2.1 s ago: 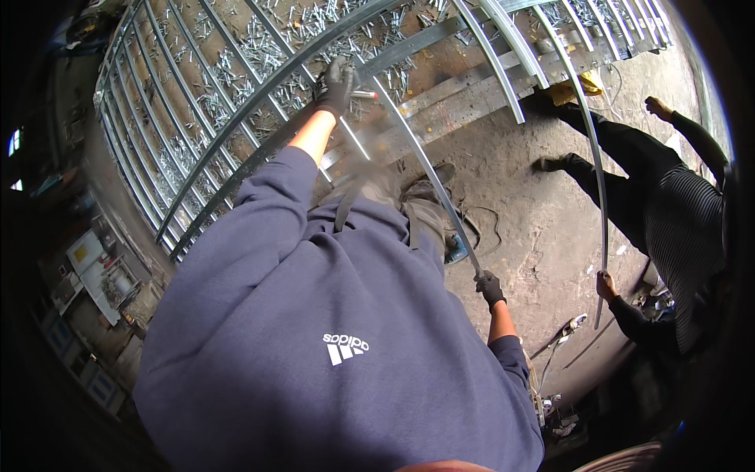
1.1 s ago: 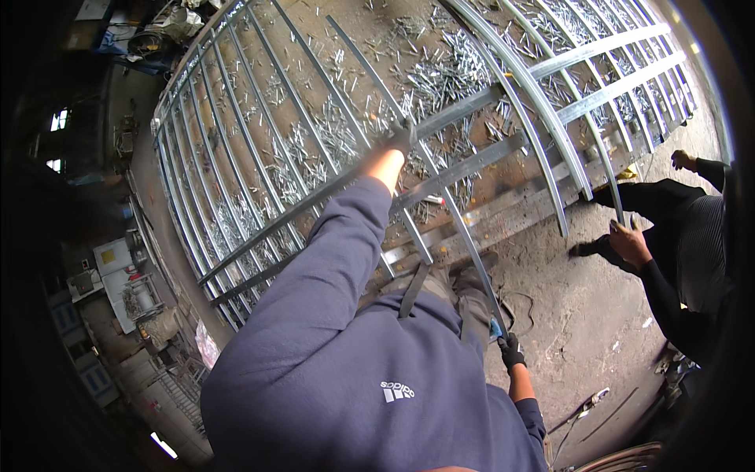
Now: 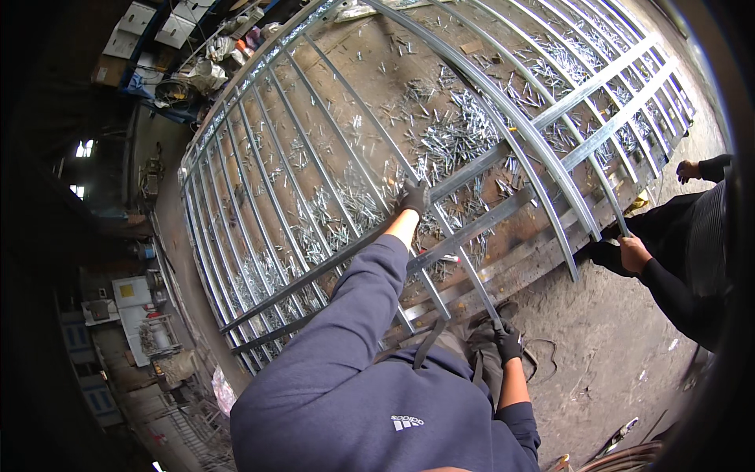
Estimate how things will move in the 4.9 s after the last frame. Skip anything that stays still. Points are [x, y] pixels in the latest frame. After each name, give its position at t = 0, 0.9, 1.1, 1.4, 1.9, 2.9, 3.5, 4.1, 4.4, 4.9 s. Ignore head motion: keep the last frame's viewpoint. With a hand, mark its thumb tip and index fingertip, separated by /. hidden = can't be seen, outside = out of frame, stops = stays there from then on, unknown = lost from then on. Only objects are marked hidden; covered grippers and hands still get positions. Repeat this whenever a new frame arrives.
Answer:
long galvanized metal bar: [405, 165] [393, 152] stops
long galvanized metal bar: [490, 112] [490, 112] [533, 165] [519, 174] [580, 285] [559, 351] [563, 381] [564, 381] [570, 384] [560, 365]
left hand: [423, 183]/[404, 182] [419, 163]/[414, 171] [409, 180]/[398, 169] [428, 291]/[423, 280] [529, 278]/[526, 274] [509, 243]/[513, 246] [507, 248]/[511, 246] [501, 284]/[500, 281] [486, 300]/[485, 295] [493, 299]/[494, 296]
right hand: [496, 321]/[494, 322] [543, 324]/[548, 314] [565, 282]/[580, 263] [539, 257]/[539, 258] [584, 378]/[577, 385] [563, 444]/[558, 453] [562, 450]/[556, 460] [559, 402]/[556, 411] stops

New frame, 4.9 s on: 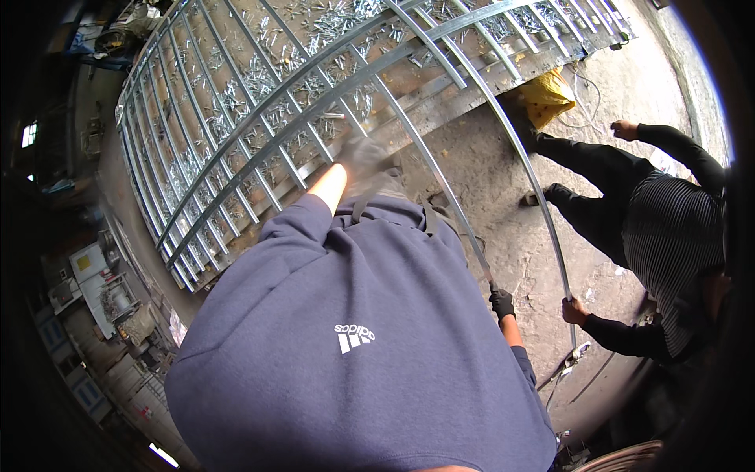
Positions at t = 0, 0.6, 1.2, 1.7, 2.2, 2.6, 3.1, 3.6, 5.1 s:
long galvanized metal bar: [455, 206] [450, 197] [363, 62] [331, 26] [321, 15] [326, 17] [316, 10] [310, 1] [359, 10]
long galvanized metal bar: [395, 8] [395, 8] [395, 8] [395, 8] [395, 8] [395, 8] [395, 8] [395, 8] [394, 36]
left hand: [379, 148]/[382, 148] [353, 130]/[360, 137] [349, 65]/[334, 47] [352, 48]/[340, 47] [353, 41]/[341, 50] [350, 41]/[341, 50] [351, 42]/[341, 49] [348, 39]/[340, 44] [416, 147]/[407, 130]
right hand: [491, 284]/[491, 298] [488, 275]/[488, 289] [440, 188]/[441, 187] [445, 186]/[441, 194] [444, 185]/[438, 190] [438, 186]/[435, 188] [442, 185]/[438, 188] [439, 186]/[440, 184] [453, 110]/[460, 107]

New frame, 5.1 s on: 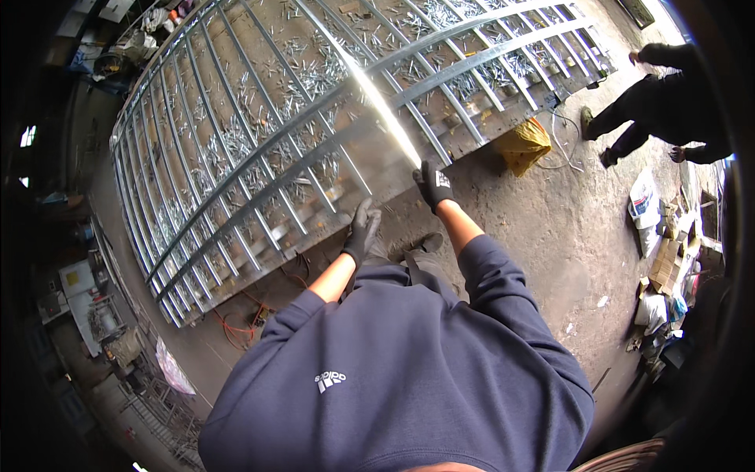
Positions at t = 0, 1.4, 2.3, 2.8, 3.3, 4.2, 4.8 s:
long galvanized metal bar: [368, 91] [444, 254] [457, 265] [437, 268] [446, 253] [344, 82] [347, 85]
left hand: [377, 215]/[370, 198] [401, 162]/[401, 163] [381, 210]/[381, 210] [377, 201]/[379, 203] [379, 205]/[380, 208] [315, 236]/[318, 239] [307, 242]/[310, 246]
right hand: [415, 176]/[423, 170] [498, 365]/[495, 374] [492, 332]/[492, 340] [468, 342]/[469, 352] [475, 306]/[477, 321] [416, 175]/[421, 162] [427, 227]/[425, 226]

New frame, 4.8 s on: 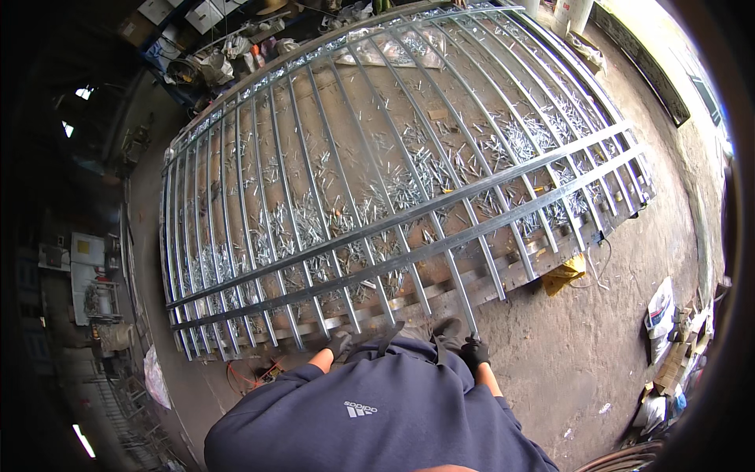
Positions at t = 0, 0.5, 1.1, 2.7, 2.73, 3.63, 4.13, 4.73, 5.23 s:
long galvanized metal bar: [425, 198] [416, 176] [410, 157] stops
handful of silver screws: hidden hidden hidden hidden hidden hidden [412, 177] [416, 166] [450, 176]
left hand: [352, 334]/[354, 337] [342, 336]/[345, 337] [364, 372]/[365, 372] unknown
right hand: [465, 342]/[463, 340] [457, 290]/[448, 298] [390, 210]/[384, 185] [396, 223]/[395, 217] [397, 218]/[396, 213] [419, 187]/[412, 163] [414, 178]/[412, 165] [419, 163]/[420, 165] [453, 162]/[444, 162]

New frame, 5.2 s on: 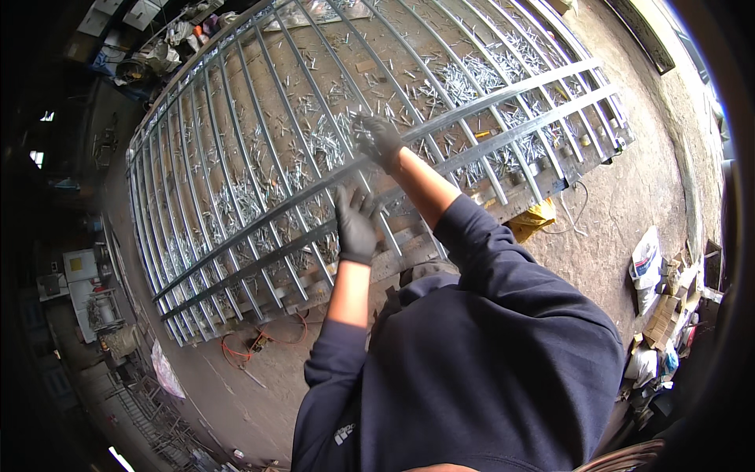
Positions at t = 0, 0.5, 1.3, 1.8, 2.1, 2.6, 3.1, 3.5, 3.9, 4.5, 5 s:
handful of silver screws: [363, 133] [443, 213] [554, 140] [575, 93] [566, 78] [586, 87] [611, 124] [608, 133] [607, 132] [609, 126] [616, 140]
left hand: [336, 195]/[347, 185] [423, 204]/[444, 193] [564, 134]/[559, 128] [556, 86]/[561, 78] [547, 71]/[559, 68] [571, 68]/[580, 68] [600, 101]/[606, 108] [593, 116]/[602, 118] [592, 113]/[601, 117] [597, 107]/[605, 115] [605, 117]/[607, 120]
right hand: [363, 118]/[355, 120] [447, 204]/[443, 189] [550, 142]/[546, 124] [579, 89]/[579, 83] [572, 70]/[568, 55] [592, 55]/[581, 53] [609, 95]/[604, 98] [601, 99]/[597, 99] [602, 94]/[598, 94] [599, 88]/[595, 78] [608, 120]/[604, 124]

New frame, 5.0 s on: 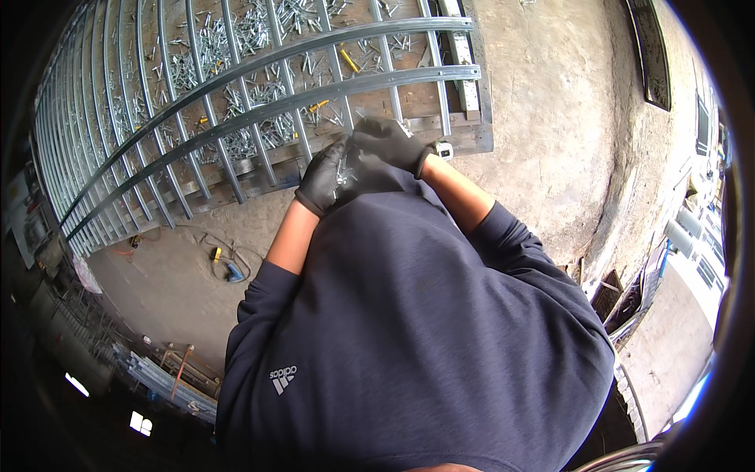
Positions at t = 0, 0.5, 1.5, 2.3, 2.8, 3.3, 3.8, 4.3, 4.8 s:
handful of silver screws: [344, 175] [317, 171] [321, 178] [347, 178] [325, 188] [318, 191] [319, 190] [313, 179] [319, 182]
left hand: [342, 134]/[358, 135] [306, 139]/[318, 149] [305, 145]/[318, 153] [342, 141]/[355, 149] [313, 160]/[325, 163] [304, 165]/[316, 168] [303, 163]/[317, 166] [292, 152]/[321, 155] [303, 151]/[328, 161]
right hand: [354, 137]/[349, 139] [404, 80]/[405, 83] [376, 86]/[388, 77] [357, 116]/[354, 121] [356, 83]/[355, 79] [354, 78]/[352, 69] [328, 82]/[334, 80] [333, 85]/[335, 77] [321, 155]/[323, 150]

